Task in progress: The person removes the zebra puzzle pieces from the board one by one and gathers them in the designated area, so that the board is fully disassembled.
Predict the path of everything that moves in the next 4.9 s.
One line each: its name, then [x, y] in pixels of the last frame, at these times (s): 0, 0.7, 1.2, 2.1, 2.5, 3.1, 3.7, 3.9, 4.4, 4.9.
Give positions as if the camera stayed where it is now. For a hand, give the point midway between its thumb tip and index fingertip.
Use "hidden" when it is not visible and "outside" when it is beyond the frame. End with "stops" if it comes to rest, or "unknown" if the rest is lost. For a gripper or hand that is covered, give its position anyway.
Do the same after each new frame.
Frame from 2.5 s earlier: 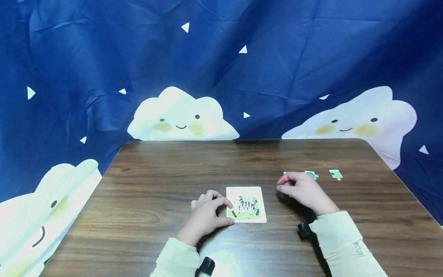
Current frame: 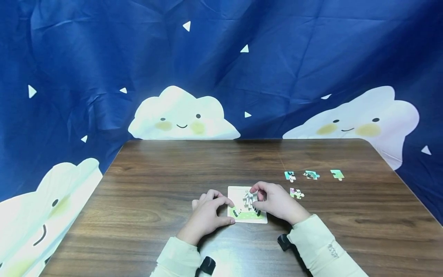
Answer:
zebra-striped puzzle piece: [249, 199] [277, 193] [296, 190] [317, 192] stops
right hand: [258, 199] [287, 193] [306, 190] [326, 192] [328, 194] [323, 188] [299, 183] [291, 185] [274, 192] [262, 194]

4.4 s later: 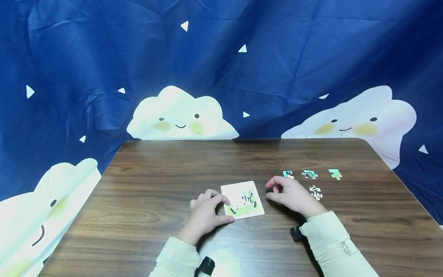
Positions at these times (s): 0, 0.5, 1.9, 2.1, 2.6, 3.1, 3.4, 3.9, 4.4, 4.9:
green puzzle piece with zebra rump: [250, 196] [250, 196] [250, 197] [250, 200] [254, 198] [273, 195] [287, 192] [307, 189] [323, 191] [335, 193]
right hand: [272, 191] [260, 193] [259, 197] [258, 197] [264, 195] [283, 193] [297, 191] [315, 189] [331, 190] [345, 192]

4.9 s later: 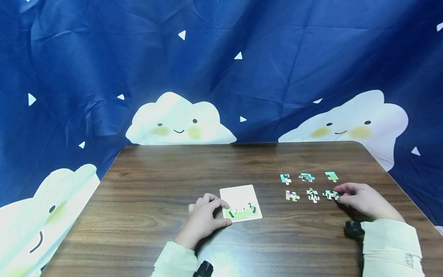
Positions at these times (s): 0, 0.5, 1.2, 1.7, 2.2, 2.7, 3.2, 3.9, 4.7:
green corner puzzle piece with front hoof: [230, 214] [230, 214] [230, 214] [230, 214] [230, 214] [230, 214] [230, 212] [230, 211] [250, 210]
right hand: [341, 194] [348, 196] [348, 188] [326, 178] [289, 184] [255, 201] [243, 210] [240, 212] [256, 213]

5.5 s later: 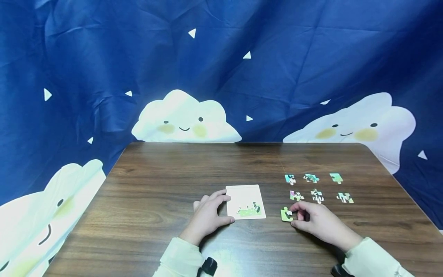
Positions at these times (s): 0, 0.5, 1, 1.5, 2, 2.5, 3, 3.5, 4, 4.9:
green corner puzzle piece with front hoof: [287, 215] [300, 215] [297, 214] stops
green grass edge puzzle piece: [245, 212] [245, 212] [245, 212] [245, 212] [245, 212] [245, 213] [244, 211] [254, 212] [280, 213] [315, 204]
right hand: [295, 217] [308, 217] [298, 215] [277, 211] [257, 210] [252, 214] [250, 213] [261, 212] [287, 214] [327, 212]

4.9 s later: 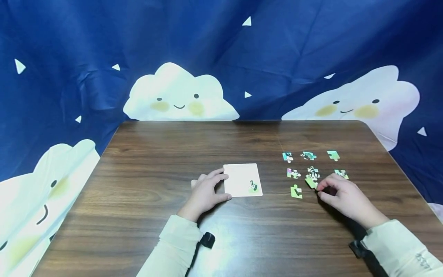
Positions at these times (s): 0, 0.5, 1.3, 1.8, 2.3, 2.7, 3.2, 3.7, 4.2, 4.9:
green grass edge puzzle piece: [311, 183] [312, 180] [319, 190] [321, 194] stops
right hand: [322, 191] [320, 184] [327, 192] [329, 194] [330, 194] [312, 190] [273, 192] [261, 188] [261, 189] [261, 184]

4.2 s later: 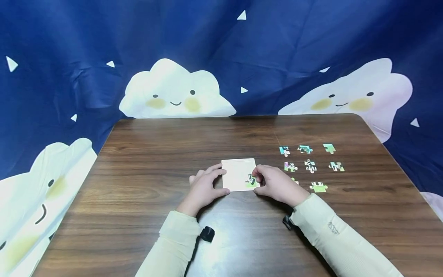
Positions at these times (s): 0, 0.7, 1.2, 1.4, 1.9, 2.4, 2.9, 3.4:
green corner puzzle piece with hind leg: [251, 181] [251, 182] [267, 180] [279, 180] [308, 182] [334, 181] [344, 187] [343, 187]
right hand: [259, 184] [259, 178] [276, 177] [288, 176] [318, 177] [344, 176] [353, 181] [349, 184]

